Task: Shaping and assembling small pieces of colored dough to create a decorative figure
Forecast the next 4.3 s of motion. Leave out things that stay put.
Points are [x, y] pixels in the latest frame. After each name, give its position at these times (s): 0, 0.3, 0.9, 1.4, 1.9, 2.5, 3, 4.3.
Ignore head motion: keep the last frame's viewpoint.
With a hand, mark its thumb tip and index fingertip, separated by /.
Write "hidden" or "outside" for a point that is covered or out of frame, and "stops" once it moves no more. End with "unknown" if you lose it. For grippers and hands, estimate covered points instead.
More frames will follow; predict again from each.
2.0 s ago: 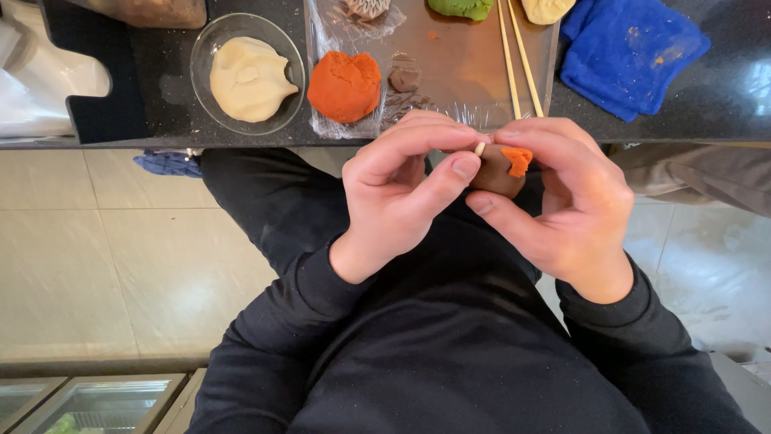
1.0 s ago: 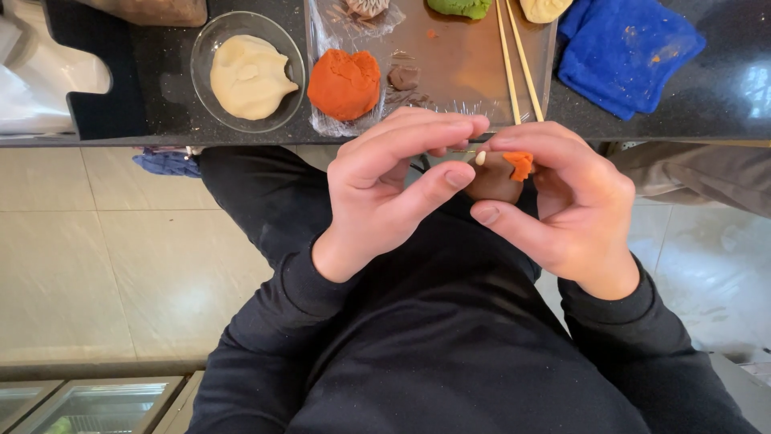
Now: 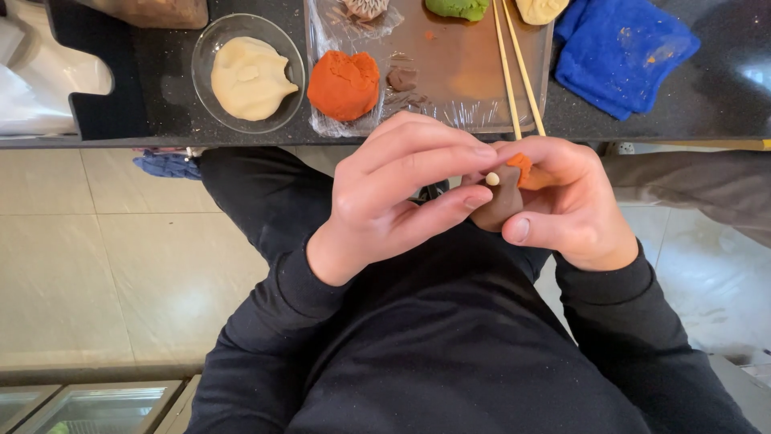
brown dough bird with orange comb: [499, 197] [493, 201] [493, 196] [495, 161] [494, 154] [490, 136] [498, 136] [487, 162]
left hand: [485, 192]/[486, 159] [484, 189]/[491, 173] [481, 183]/[491, 167] [474, 172]/[471, 128] [480, 159]/[478, 132] [475, 151]/[479, 119] [462, 141]/[462, 130] [462, 155]/[468, 149]
right hand: [512, 230]/[490, 164] [503, 230]/[480, 175] [503, 224]/[484, 173] [477, 188]/[488, 136] [475, 176]/[500, 119] [474, 154]/[497, 108] [477, 164]/[501, 108] [472, 197]/[481, 140]

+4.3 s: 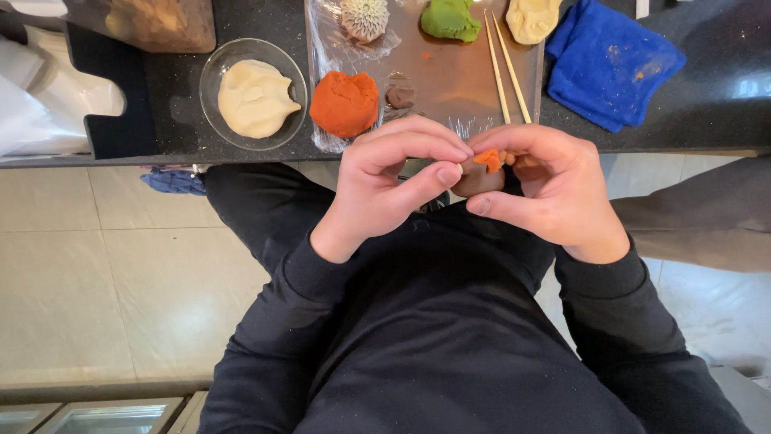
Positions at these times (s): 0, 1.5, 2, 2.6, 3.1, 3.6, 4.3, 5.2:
brown dough bird with orange comb: [481, 174] [486, 95] [467, 87] stops
larger brown dough piece: [400, 94] [400, 94] hidden hidden [459, 158] [436, 164] [414, 152] [445, 215]
left hand: [456, 167]/[461, 161] [394, 138]/[395, 118] [408, 106]/[407, 82] [433, 127]/[436, 110] [444, 159]/[449, 128] [431, 153]/[436, 142] [407, 174]/[406, 113] [422, 198]/[429, 176]
right hand: [468, 207]/[475, 152] [472, 111]/[487, 69] [455, 109]/[470, 66] [491, 110]/[507, 83] [454, 156]/[455, 143] [446, 159]/[439, 153] [419, 153]/[421, 134] [448, 203]/[448, 192]

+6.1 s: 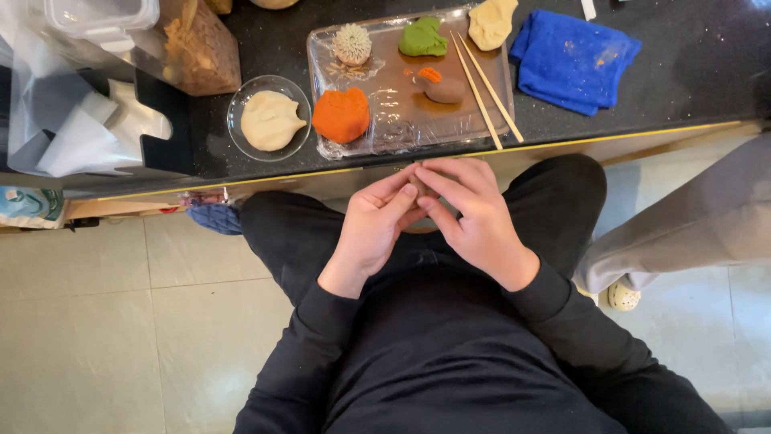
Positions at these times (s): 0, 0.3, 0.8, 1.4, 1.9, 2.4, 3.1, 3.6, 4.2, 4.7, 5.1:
larger brown dough piece: [418, 184] [418, 181] [415, 185] [397, 183] [383, 182] [398, 187] [418, 195] [403, 153] [386, 105] stops
tiny brown dough piece: hidden hidden hidden hidden hidden hidden hidden [450, 158] [435, 177] [422, 193] hidden
left hand: [416, 184]/[420, 163] [405, 181]/[421, 165] [410, 182]/[414, 166] [394, 191]/[408, 179] [383, 187]/[378, 167] [408, 190]/[412, 168] [416, 198]/[412, 179] [406, 136]/[409, 126] [418, 154]/[416, 136] [424, 198]/[412, 185] [412, 193]/[413, 181]
right hand: [419, 194]/[416, 170] [416, 185]/[414, 165] [425, 184]/[410, 164] [403, 194]/[400, 183] [390, 218]/[377, 178] [408, 196]/[407, 178] [417, 189]/[416, 181] [454, 165]/[448, 143] [479, 160]/[455, 188] [429, 194]/[422, 169] [413, 204]/[413, 186]

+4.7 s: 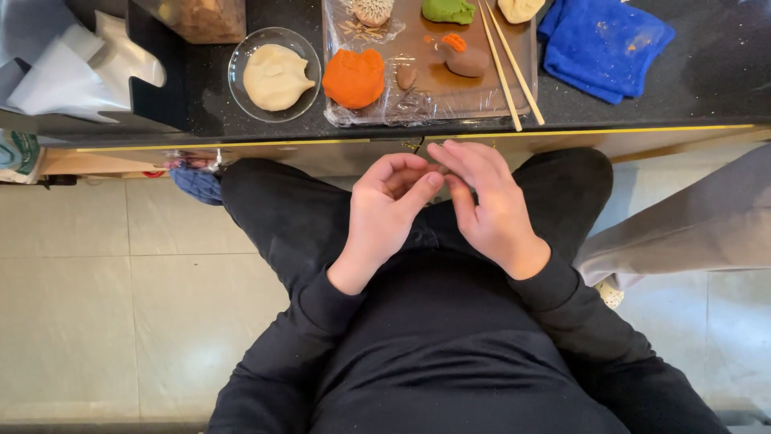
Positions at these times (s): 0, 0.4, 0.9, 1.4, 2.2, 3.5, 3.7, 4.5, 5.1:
left hand: [441, 176]/[427, 161] [427, 170]/[428, 158] [418, 170]/[418, 155] [395, 161]/[391, 149] [376, 160]/[378, 142] [431, 182]/[427, 152] [426, 179]/[420, 155] [420, 175]/[411, 152] [385, 65]/[399, 39]
right hand: [447, 172]/[444, 143] [429, 180]/[431, 160] [481, 138]/[476, 139] [392, 81]/[398, 84] [405, 84]/[408, 72] [434, 174]/[428, 164] [428, 179]/[415, 156] [423, 179]/[410, 155] [537, 68]/[507, 70]

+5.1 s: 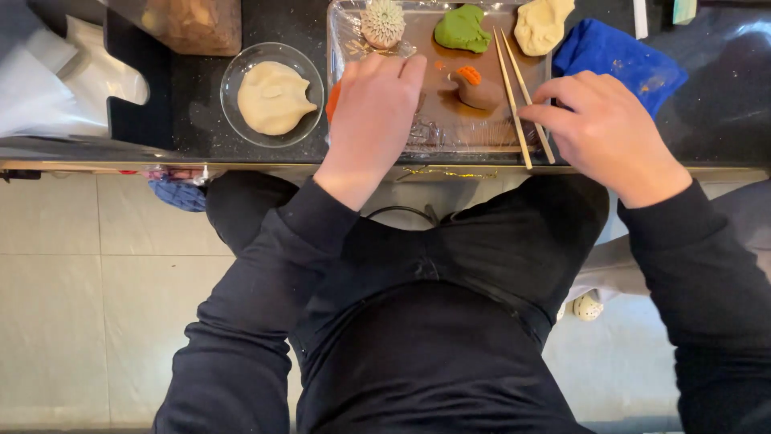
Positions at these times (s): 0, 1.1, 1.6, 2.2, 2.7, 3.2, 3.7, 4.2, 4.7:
brown dough bird with orange comb: [476, 90] [476, 90] [477, 87] [479, 83] [511, 118] [524, 188] [521, 197] [509, 189] [472, 175]
left hand: [396, 93]/[413, 67] [448, 157]/[434, 127] [437, 183]/[426, 154] [443, 190]/[436, 160] [443, 146]/[477, 156] [483, 180]/[529, 184] [492, 198]/[526, 185] [510, 223]/[488, 155] [478, 204]/[454, 153]
right hand: [558, 110]/[526, 110] [542, 116]/[519, 124] [467, 124]/[480, 58] [477, 105]/[481, 66] [518, 157]/[500, 103] [540, 214]/[508, 156] [530, 221]/[502, 167] [577, 209]/[579, 181] [574, 120]/[566, 112]

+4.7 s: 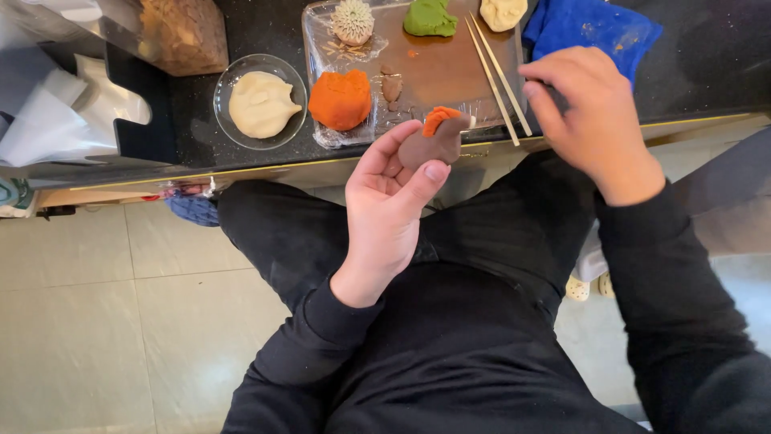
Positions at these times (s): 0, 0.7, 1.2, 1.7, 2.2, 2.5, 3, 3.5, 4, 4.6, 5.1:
brown dough bird with orange comb: [432, 142] [438, 169] [455, 201] [461, 208] [455, 215] [454, 218] [457, 222] [461, 220] [460, 216] [464, 220] [458, 216]
left hand: [441, 168]/[416, 125] [450, 201]/[426, 140] [469, 228]/[454, 173] [476, 242]/[464, 185] [471, 235]/[461, 193] [473, 235]/[464, 203] [477, 239]/[468, 207] [482, 241]/[472, 205] [466, 230]/[467, 199] [462, 233]/[471, 201] [470, 235]/[467, 201]
right hand: [533, 81]/[524, 74] [494, 151]/[489, 132] [504, 191]/[504, 174] [510, 201]/[508, 189] [493, 212]/[491, 197] [494, 216]/[497, 200] [497, 232]/[491, 198] [507, 221]/[508, 206] [507, 223]/[517, 206] [507, 231]/[517, 196] [506, 223]/[508, 200]

